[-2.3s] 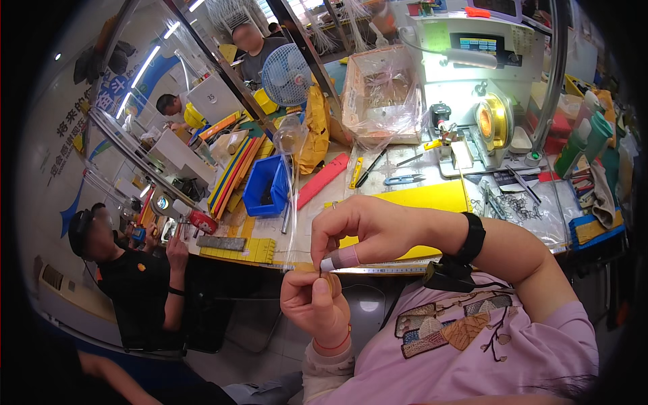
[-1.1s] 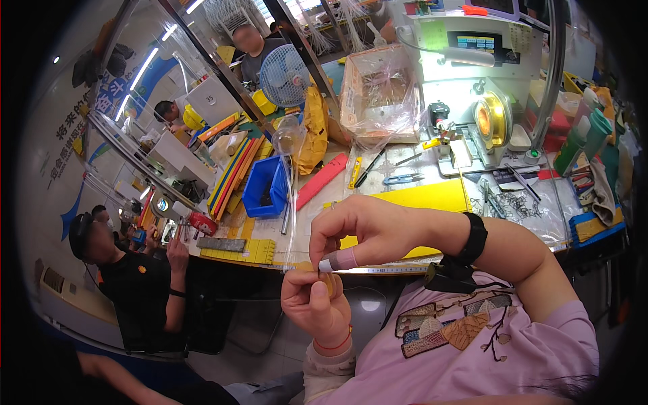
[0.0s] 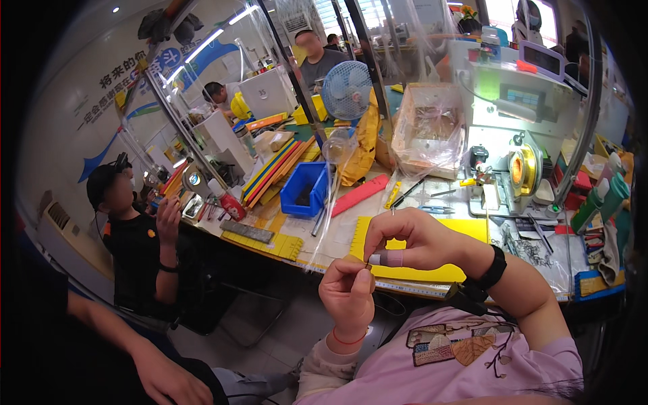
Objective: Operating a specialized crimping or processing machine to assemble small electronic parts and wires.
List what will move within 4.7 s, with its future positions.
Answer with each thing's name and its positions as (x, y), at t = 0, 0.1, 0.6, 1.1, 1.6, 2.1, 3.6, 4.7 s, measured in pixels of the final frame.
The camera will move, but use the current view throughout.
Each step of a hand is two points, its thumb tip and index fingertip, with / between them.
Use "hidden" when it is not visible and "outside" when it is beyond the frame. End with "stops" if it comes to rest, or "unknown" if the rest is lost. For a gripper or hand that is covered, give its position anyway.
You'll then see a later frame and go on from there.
small dark metal hook: (367, 264) (366, 264) (376, 255) (370, 292) (375, 280) (363, 248) (372, 256) (399, 262)
left hand: (364, 269)/(360, 268) (363, 269)/(359, 268) (194, 257)/(167, 242) (235, 276)/(242, 266) (269, 275)/(272, 271) (316, 264)/(314, 242) (368, 262)/(370, 264) (394, 268)/(402, 272)
right hand: (377, 263)/(374, 259) (376, 262)/(373, 258) (386, 252)/(379, 247) (386, 284)/(374, 284) (391, 278)/(378, 278) (374, 249)/(372, 246) (382, 249)/(380, 243) (408, 255)/(402, 250)

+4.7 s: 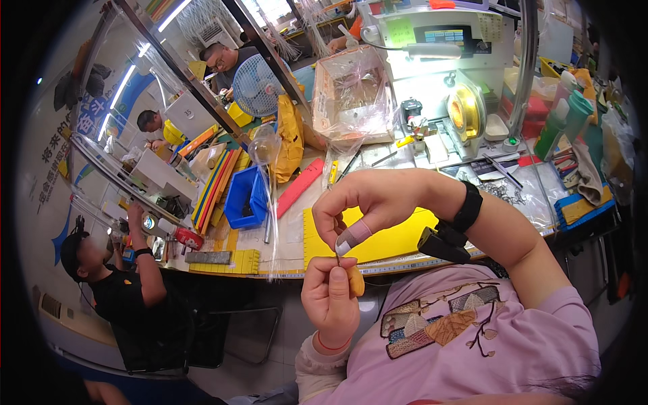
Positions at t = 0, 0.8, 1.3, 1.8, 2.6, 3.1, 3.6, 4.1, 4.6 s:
small dark metal hook: (338, 259) (341, 261) (341, 263) (343, 258) (335, 246) (332, 239) (331, 241) (333, 242) (315, 249)
left hand: (335, 266)/(347, 266) (337, 268)/(349, 268) (339, 274)/(349, 268) (346, 270)/(348, 262) (332, 257)/(329, 246) (204, 295)/(156, 320) (237, 292)/(155, 321) (240, 293)/(164, 304) (296, 263)/(309, 255)
right hand: (343, 250)/(337, 245) (348, 255)/(345, 248) (347, 257)/(346, 252) (350, 251)/(348, 244) (346, 241)/(342, 235) (343, 235)/(341, 229) (342, 236)/(343, 229) (343, 238)/(344, 229) (329, 245)/(327, 237)

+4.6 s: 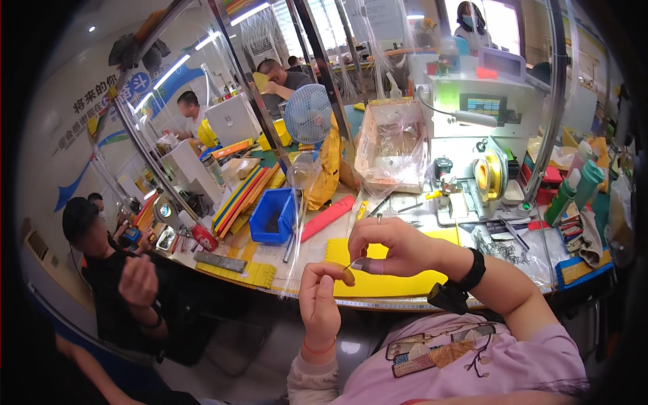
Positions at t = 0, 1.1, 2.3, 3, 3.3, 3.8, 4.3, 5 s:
black wrist camera with strap: hidden hidden (171, 392) (234, 335) (357, 291) (354, 218) (390, 254) (386, 279)
left hand: (326, 277)/(339, 272) (213, 280)/(219, 284) (308, 279)/(311, 257) (378, 381)/(378, 375) (311, 288)/(316, 280) (227, 195)/(232, 192) (379, 248)/(381, 237) (364, 237)/(326, 193)
right hand: (361, 266)/(361, 258) (369, 269)/(343, 226) (294, 346)/(255, 327) (239, 313)/(237, 319) (332, 268)/(321, 258) (344, 237)/(342, 215) (380, 283)/(359, 229) (379, 284)/(370, 273)

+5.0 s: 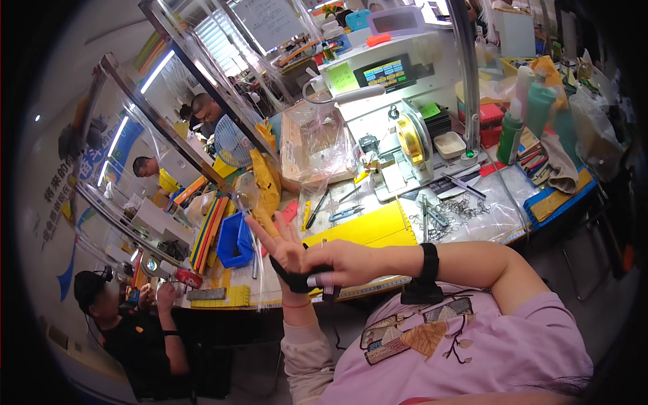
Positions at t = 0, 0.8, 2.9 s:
black wrist camera with strap: (309, 280) (299, 289) (368, 216)
left hand: (284, 248)/(250, 217) (290, 194)/(278, 173) (293, 109)/(295, 102)
right hand: (317, 284)/(306, 276) (312, 295)/(299, 284) (351, 222)/(357, 207)

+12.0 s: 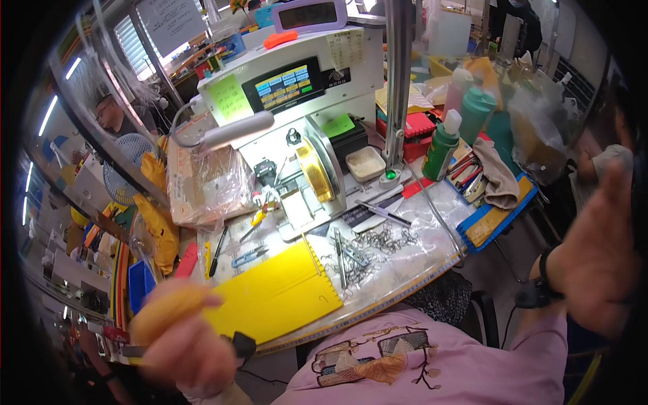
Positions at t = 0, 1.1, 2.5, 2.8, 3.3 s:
black wrist camera with strap: (241, 346) (242, 277) (259, 229) (241, 240) (243, 260)
left hand: (204, 340)/(187, 307) (258, 213)/(262, 190) (285, 142)/(300, 141) (273, 178)/(283, 173) (249, 178)/(253, 178)
right hand: (581, 323)/(597, 214) (276, 197)/(281, 199) (285, 206)/(283, 207) (285, 212)/(284, 211) (303, 241)/(297, 236)

